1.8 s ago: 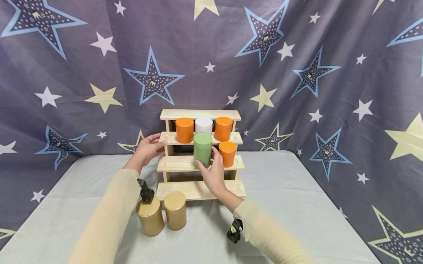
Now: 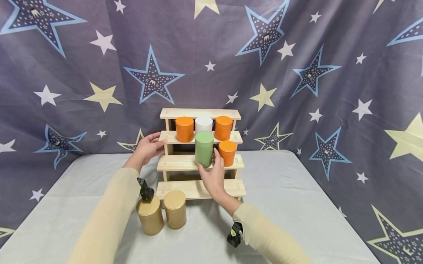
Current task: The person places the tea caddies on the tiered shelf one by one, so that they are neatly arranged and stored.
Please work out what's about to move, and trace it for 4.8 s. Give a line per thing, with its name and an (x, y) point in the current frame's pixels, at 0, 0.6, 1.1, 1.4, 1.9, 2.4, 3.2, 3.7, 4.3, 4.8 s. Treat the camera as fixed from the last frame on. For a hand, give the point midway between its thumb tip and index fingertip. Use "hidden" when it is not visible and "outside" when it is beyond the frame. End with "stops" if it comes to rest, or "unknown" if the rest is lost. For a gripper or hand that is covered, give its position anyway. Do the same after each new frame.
right hand: (202, 155) (205, 158) (223, 154) (234, 153) (233, 158) (228, 161) (229, 160) stops

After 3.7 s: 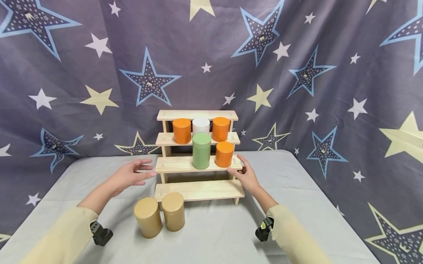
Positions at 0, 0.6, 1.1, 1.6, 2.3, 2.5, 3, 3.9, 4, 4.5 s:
gold tea caddy: (148, 217) (148, 217) (148, 217) (148, 217) (149, 214) (146, 211) (139, 194) (147, 165) (150, 163) (164, 157)
left hand: (150, 165) (153, 186) (148, 201) (148, 209) (148, 208) (144, 204) (137, 188) (144, 159) (147, 156) (161, 150)

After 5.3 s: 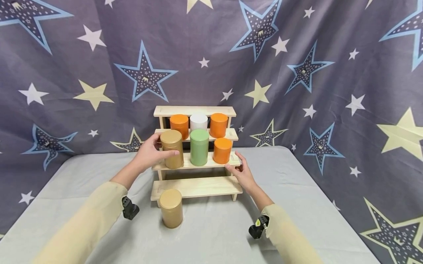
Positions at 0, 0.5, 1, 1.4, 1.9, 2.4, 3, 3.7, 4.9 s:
left hand: (169, 143) (173, 142) (173, 142) (174, 143) (173, 142) (173, 141) (167, 143) (158, 157) (162, 197)

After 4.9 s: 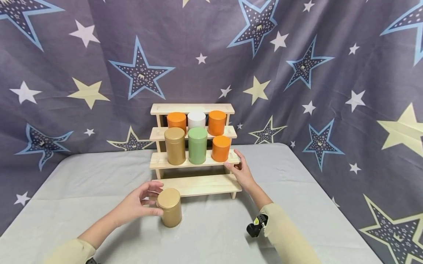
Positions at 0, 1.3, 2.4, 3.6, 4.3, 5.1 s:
gold tea caddy: (170, 207) (170, 207) (168, 203) (171, 186) (173, 177) (175, 175)
left hand: (160, 197) (166, 201) (165, 195) (168, 178) (169, 170) (171, 169)

